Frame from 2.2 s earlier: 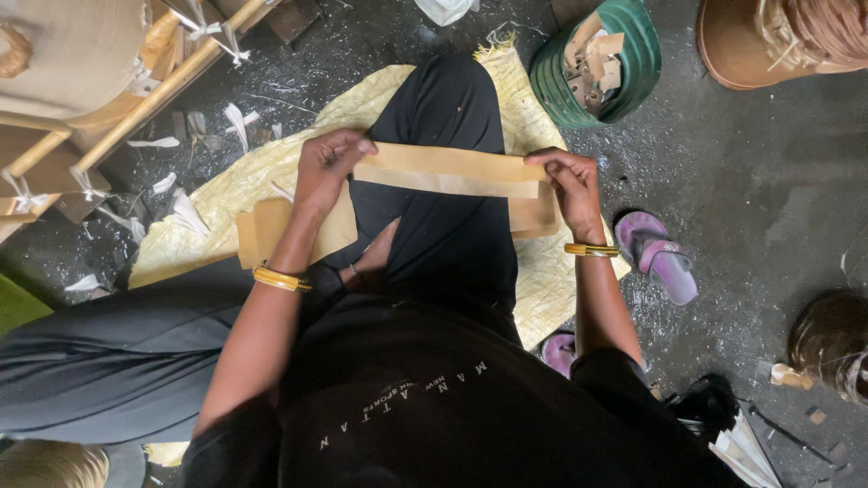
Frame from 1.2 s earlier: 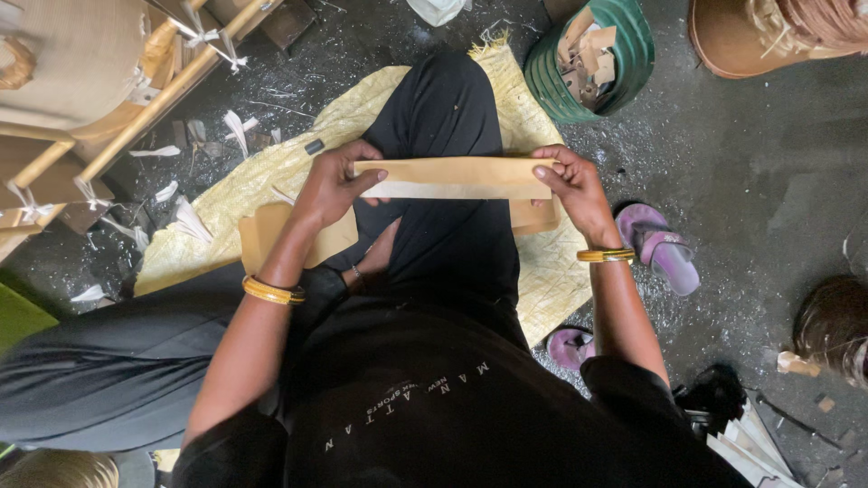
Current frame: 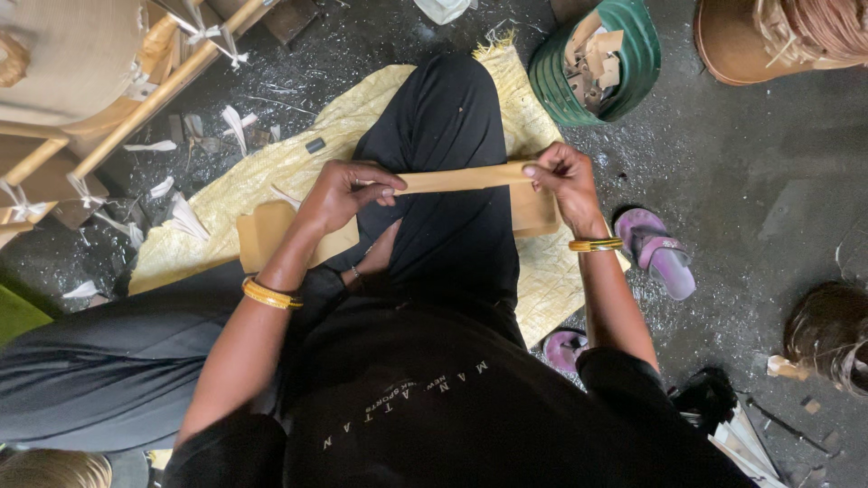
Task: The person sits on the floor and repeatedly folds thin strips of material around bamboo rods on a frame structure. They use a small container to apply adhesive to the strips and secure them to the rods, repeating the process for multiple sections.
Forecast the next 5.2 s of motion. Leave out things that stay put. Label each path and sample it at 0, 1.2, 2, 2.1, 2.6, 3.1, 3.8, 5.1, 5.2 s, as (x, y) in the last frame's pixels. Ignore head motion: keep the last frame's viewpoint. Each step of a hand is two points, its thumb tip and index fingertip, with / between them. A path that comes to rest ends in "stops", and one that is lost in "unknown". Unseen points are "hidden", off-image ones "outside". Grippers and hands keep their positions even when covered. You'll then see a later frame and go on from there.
long tan paper strip: (458, 179) (285, 197) (201, 295) (190, 285) (83, 350) outside outside outside outside
left hand: (386, 192)/(397, 184) (227, 258)/(245, 242) (95, 201)/(90, 165) (84, 204)/(74, 168) outside outside outside outside outside
right hand: (533, 168)/(538, 166) (476, 8)/outside (314, 147)/(269, 128) (217, 218)/(150, 239) outside outside outside outside outside

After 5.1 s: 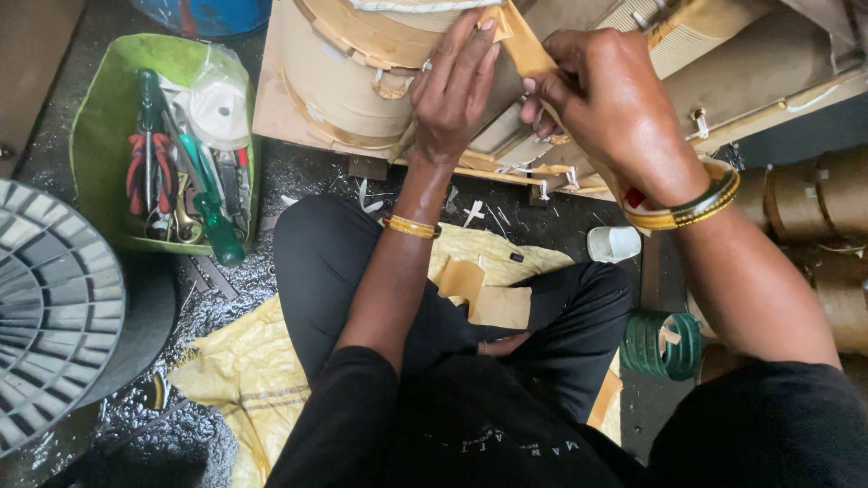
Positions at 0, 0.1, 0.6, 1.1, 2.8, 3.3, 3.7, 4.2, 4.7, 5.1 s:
long tan paper strip: (530, 52) (529, 49) (527, 49) hidden (367, 74) (383, 84) (360, 26) (376, 27) (400, 88) outside
left hand: (492, 47)/(487, 21) (486, 46)/(482, 20) (482, 31)/(469, 15) (466, 39)/(473, 7) (462, 19)/(466, 24) (496, 50)/(469, 25) (486, 23)/outside (496, 5)/outside (490, 3)/(499, 2) (490, 1)/outside
right hand: (529, 77)/(535, 85) (531, 74)/(538, 79) (531, 77)/(542, 80) (469, 63)/(481, 50) unknown

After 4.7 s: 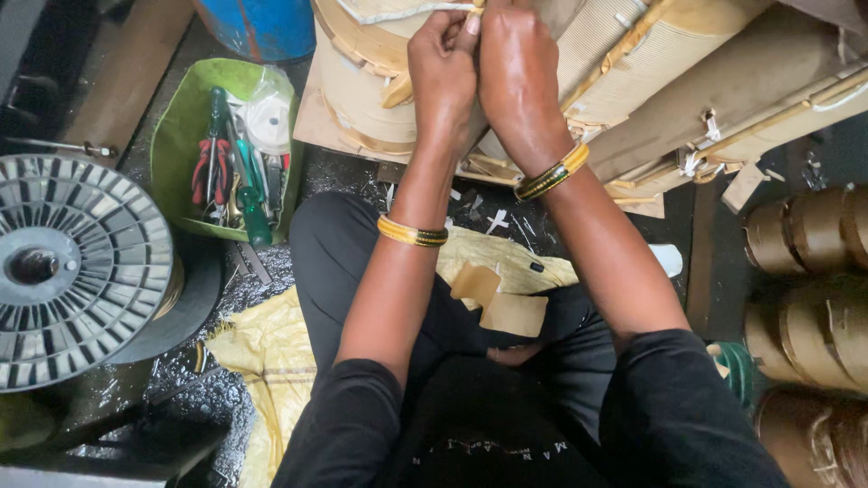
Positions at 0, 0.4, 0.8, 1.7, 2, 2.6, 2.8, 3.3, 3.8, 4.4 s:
long tan paper strip: (399, 89) (475, 8) (484, 29) (480, 37) (476, 52) outside outside outside outside outside
left hand: (475, 17)/(485, 16) (478, 16)/(489, 13) (475, 20)/(479, 13) (459, 19)/(430, 8) (477, 38)/(454, 6) (459, 21)/(466, 19) (460, 14)/(469, 12) (466, 43)/outside (484, 17)/(497, 2) (475, 19)/outside
right hand: (491, 32)/(494, 20) (487, 29)/outside (484, 42)/(503, 19) (460, 22)/(476, 54) outside/(456, 34) (471, 13)/outside outside outside (509, 23)/outside (485, 28)/(508, 4)

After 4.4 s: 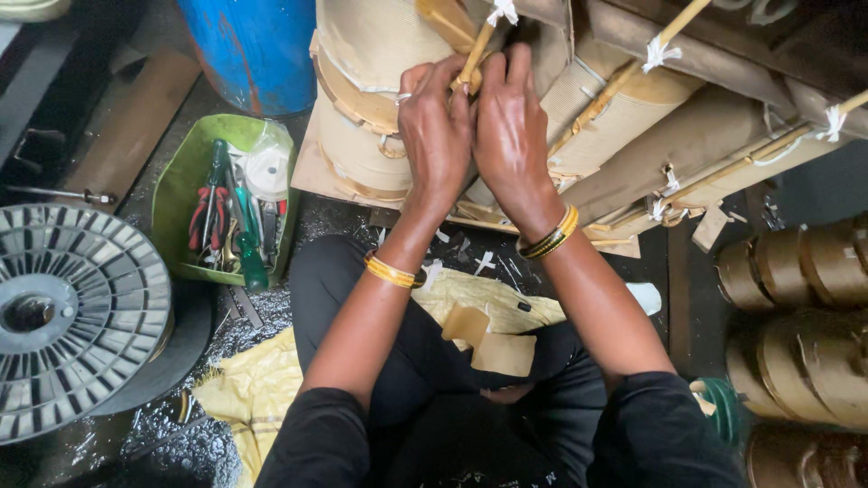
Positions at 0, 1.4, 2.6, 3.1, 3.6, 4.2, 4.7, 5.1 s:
long tan paper strip: (445, 22) (514, 109) (437, 35) (432, 42) (485, 77) (480, 77) (481, 84) (484, 93)
left hand: (461, 88)/(463, 58) (466, 90)/(458, 64) (456, 88)/(431, 76) (471, 78)/(463, 56) (467, 77)/(469, 66) stops
right hand: (471, 95)/(490, 76) (525, 119)/(543, 142) (466, 55)/(489, 51) (480, 78)/(490, 48) (489, 91)/(504, 74) (504, 111)/(504, 95) (503, 102)/(512, 102) (504, 123)/(509, 113)

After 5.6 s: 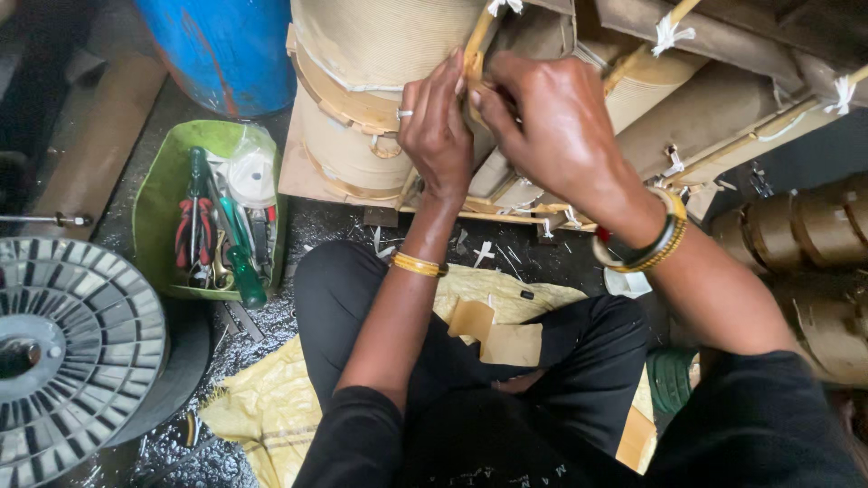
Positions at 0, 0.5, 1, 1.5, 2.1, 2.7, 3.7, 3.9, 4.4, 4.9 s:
long tan paper strip: (473, 79) (449, 42) (446, 12) (460, 20) (491, 58) (486, 62) (447, 24) (446, 29) (440, 38) (458, 41)
left hand: (464, 80)/(457, 55) (460, 58)/(458, 78) (463, 63)/(451, 55) (477, 52)/(474, 36) (480, 54)/(483, 37) (470, 55)/(467, 34) (456, 45)/(464, 71) (455, 39)/(465, 64) (443, 42)/(429, 53) (462, 51)/(460, 28)
right hand: (480, 97)/(497, 94) (509, 89)/(517, 65) (475, 38)/(494, 38) (500, 51)/(497, 23) (500, 68)/(512, 53) (494, 80)/(513, 75) (639, 264)/(666, 250) (621, 278)/(659, 269) (612, 282)/(642, 261) (616, 278)/(639, 260)

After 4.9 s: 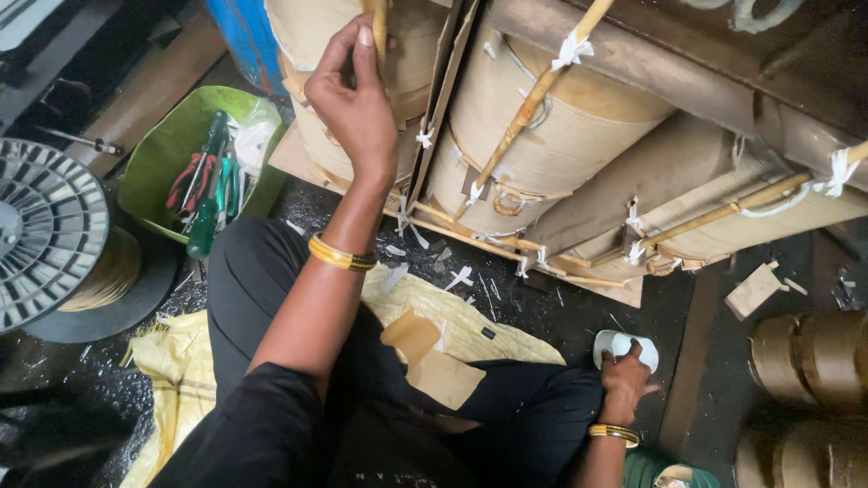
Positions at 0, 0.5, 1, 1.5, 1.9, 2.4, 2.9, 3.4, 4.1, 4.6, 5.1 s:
long tan paper strip: (376, 29) (394, 35) (412, 40) (405, 39) (391, 31) (398, 52) (383, 46) (386, 54) (369, 51) hidden hidden
left hand: (367, 35)/(371, 13) (385, 41)/(376, 16) (391, 36)/(394, 17) (385, 41)/(397, 27) (383, 36)/(396, 29) (382, 37)/(391, 28) (380, 37)/(388, 30) (380, 42)/(389, 34) (377, 50)/(393, 38) (381, 86)/(369, 51) (365, 66)/(368, 59)
right hand: (604, 350)/(638, 338) (609, 335)/(634, 325) (400, 173)/(395, 153) (400, 120)/(396, 90) (396, 102)/(387, 83) (423, 108)/(409, 89) (405, 114)/(385, 98) (409, 87)/(392, 84) (365, 76)/(359, 63) (346, 58)/(348, 42) (347, 54)/(337, 34)

